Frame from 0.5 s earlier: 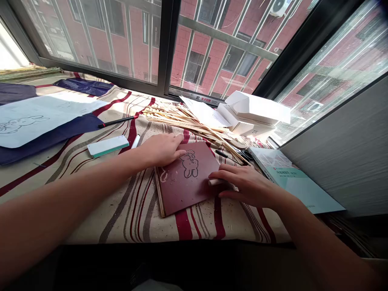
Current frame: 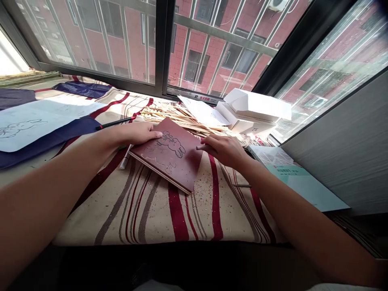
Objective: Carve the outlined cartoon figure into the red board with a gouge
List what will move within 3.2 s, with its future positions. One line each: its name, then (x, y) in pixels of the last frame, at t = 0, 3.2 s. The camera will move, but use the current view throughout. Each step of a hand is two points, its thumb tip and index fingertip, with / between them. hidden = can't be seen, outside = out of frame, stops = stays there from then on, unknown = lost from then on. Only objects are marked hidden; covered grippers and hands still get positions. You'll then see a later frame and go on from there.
red carving board with cartoon outline: (170, 154) (170, 172)
wooden-handled gouge: (202, 146) (171, 147)
left hand: (162, 134)/(151, 140) (168, 148)/(172, 153)
right hand: (202, 147)/(203, 146) (161, 111)/(167, 133)

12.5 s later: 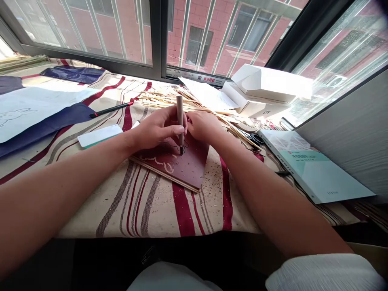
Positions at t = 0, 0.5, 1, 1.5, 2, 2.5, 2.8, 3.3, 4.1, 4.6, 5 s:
red carving board with cartoon outline: (176, 158) (180, 157) (194, 141) (186, 150) (182, 155) stops
wooden-handled gouge: (181, 124) (182, 122) (186, 119) (180, 122) (185, 122) (185, 126) (185, 126) (184, 128) (182, 129) (180, 130) (178, 131)
left hand: (187, 132)/(185, 127) (193, 129)/(187, 125) (195, 130)/(188, 117) (190, 131)/(184, 120) (191, 132)/(189, 121) (206, 100)/(199, 112) (207, 94)/(193, 110) (212, 90)/(198, 116) (193, 87)/(191, 113) (192, 80)/(185, 112) (179, 84)/(182, 112)
right hand: (187, 123)/(187, 125) (184, 116)/(187, 121) (206, 116)/(208, 121) (193, 121)/(189, 120) (183, 130)/(179, 128) (183, 128)/(179, 124) (184, 127)/(179, 124) (182, 127)/(181, 126) stops

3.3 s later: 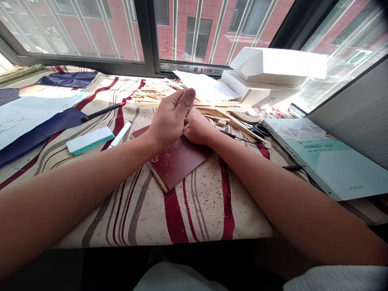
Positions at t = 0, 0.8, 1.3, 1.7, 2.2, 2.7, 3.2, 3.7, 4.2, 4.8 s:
left hand: (198, 78)/(186, 110) (178, 77)/(177, 107) (174, 69)/(171, 107) (159, 75)/(166, 107) (164, 70)/(168, 112) (167, 80)/(170, 110) (163, 76)/(168, 107) (167, 69)/(165, 108) (166, 77)/(167, 108) (174, 76)/(167, 109)
right hand: (176, 124)/(175, 123) (178, 123)/(175, 122) (179, 123)/(175, 123) (179, 123)/(175, 124) (178, 121)/(174, 122) (193, 175)/(171, 138) (184, 178)/(169, 136) stops

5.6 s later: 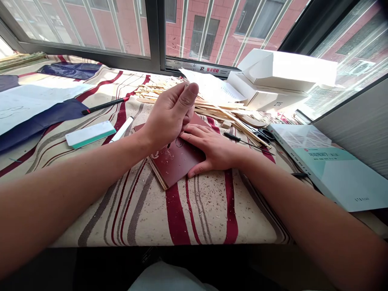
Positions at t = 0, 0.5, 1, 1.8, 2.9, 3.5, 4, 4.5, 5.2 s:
wooden-handled gouge: (176, 125) (176, 126) (171, 125) (175, 126) (174, 125) (173, 124) (170, 124) (168, 111) (170, 121)
left hand: (198, 84)/(187, 110) (189, 78)/(182, 106) (183, 67)/(176, 105) (192, 76)/(182, 107) (187, 79)/(184, 106) (181, 72)/(176, 105) (171, 70)/(171, 103) (165, 52)/(168, 93) (183, 62)/(176, 107)

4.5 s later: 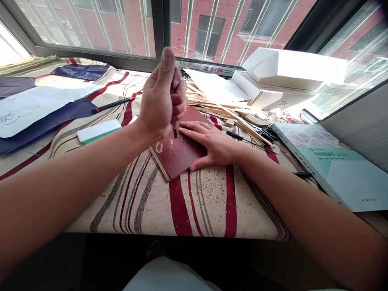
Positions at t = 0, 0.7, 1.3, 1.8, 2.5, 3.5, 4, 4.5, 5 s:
wooden-handled gouge: (173, 109) (175, 119) (176, 120) (175, 121) (174, 120) (168, 120) (171, 120) (176, 121) (180, 120)
left hand: (170, 54)/(174, 92) (188, 63)/(181, 105) (197, 61)/(183, 106) (187, 62)/(178, 102) (184, 64)/(177, 101) (171, 63)/(167, 100) (226, 103)/(203, 130) (200, 59)/(180, 107) (210, 65)/(189, 107)

